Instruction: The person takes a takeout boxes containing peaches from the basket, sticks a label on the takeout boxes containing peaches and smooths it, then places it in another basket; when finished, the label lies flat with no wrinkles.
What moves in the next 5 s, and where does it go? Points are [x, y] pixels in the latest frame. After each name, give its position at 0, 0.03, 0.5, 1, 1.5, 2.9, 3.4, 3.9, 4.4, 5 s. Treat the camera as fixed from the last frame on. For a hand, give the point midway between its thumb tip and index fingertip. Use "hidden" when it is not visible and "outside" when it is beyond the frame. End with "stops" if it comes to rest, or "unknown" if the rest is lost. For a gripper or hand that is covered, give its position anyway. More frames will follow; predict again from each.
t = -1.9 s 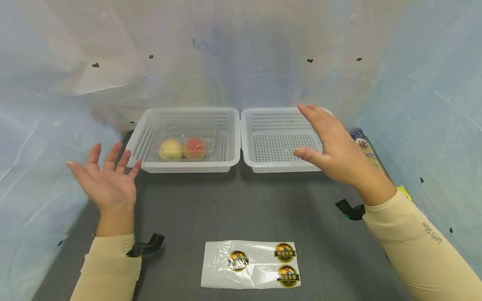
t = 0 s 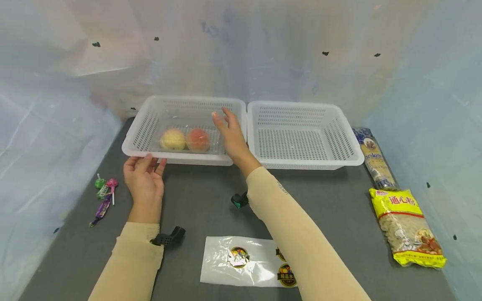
clear plastic takeout box with two peaches: [188, 131] [188, 131] [188, 131] [187, 133] [181, 130] [182, 121] [196, 133] [229, 173] [254, 200] [263, 204]
right hand: [215, 110] [215, 110] [213, 113] [211, 129] [205, 124] [219, 115] [242, 130] [271, 164] [287, 188] [293, 192]

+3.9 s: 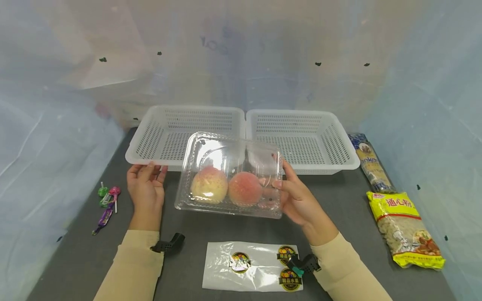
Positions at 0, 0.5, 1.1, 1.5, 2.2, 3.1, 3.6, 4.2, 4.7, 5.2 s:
clear plastic takeout box with two peaches: [230, 176] [253, 200] [262, 205] stops
white label backing sheet: [252, 267] [252, 267] [252, 267] [252, 267] [252, 267] [252, 258] [253, 239] [254, 183] [260, 179] [259, 179]
round black and gold label sticker: [240, 263] [240, 263] [240, 263] [240, 263] [240, 263] [245, 253] [252, 231] [261, 176] stops
left hand: [143, 160] [143, 161] [143, 163] [155, 168] [195, 230] [215, 244] [223, 220] [231, 173] [235, 169] [234, 169]
right hand: [270, 169] [285, 191] [292, 195] [292, 196] [292, 196] [297, 194] [316, 178] [323, 151] [287, 155] [268, 171]

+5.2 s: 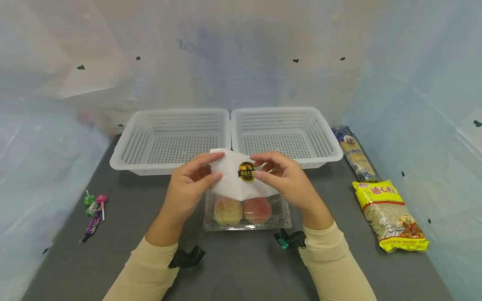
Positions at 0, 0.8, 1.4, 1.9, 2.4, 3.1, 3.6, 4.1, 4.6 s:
white label backing sheet: [243, 176] [248, 176] [260, 211] [257, 262] [256, 273] stops
round black and gold label sticker: [246, 171] [252, 172] [261, 169] [269, 169] [264, 179] [248, 192] stops
left hand: [217, 168] [220, 168] [224, 201] [221, 248] [208, 237] [237, 188] [238, 192] [241, 194] [242, 196]
right hand: [251, 168] [258, 168] [268, 163] [278, 168] [268, 179] [250, 191] [247, 191] [245, 194] [247, 198]

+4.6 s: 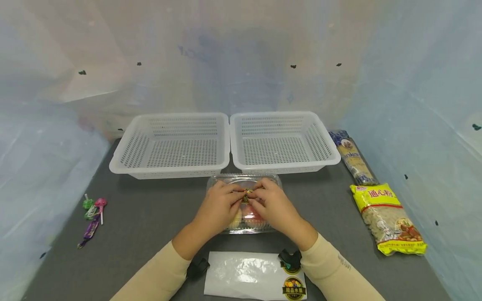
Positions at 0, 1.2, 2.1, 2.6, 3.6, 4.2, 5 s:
clear plastic takeout box with two peaches: [246, 203] [246, 203] [246, 203] [246, 203] [247, 205] [251, 208] [259, 189]
round black and gold label sticker: [247, 196] [245, 197] [246, 198] [246, 197] [246, 197] [250, 199] [255, 178]
left hand: [242, 198] [242, 218] [237, 219] [230, 215] [204, 190] [212, 198] [213, 177]
right hand: [246, 201] [248, 216] [249, 219] [260, 210] [335, 166] [323, 160] [321, 161]

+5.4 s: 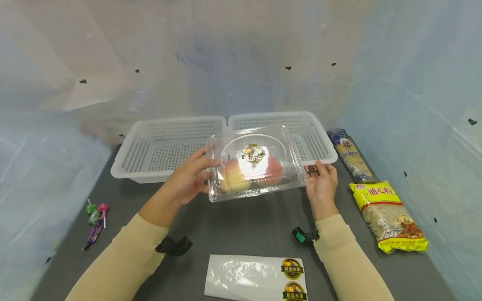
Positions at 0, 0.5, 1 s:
clear plastic takeout box with two peaches: [255, 163] [258, 142] [270, 138]
round black and gold label sticker: [253, 153] [255, 133] [271, 129]
left hand: [212, 155] [219, 134] [238, 127]

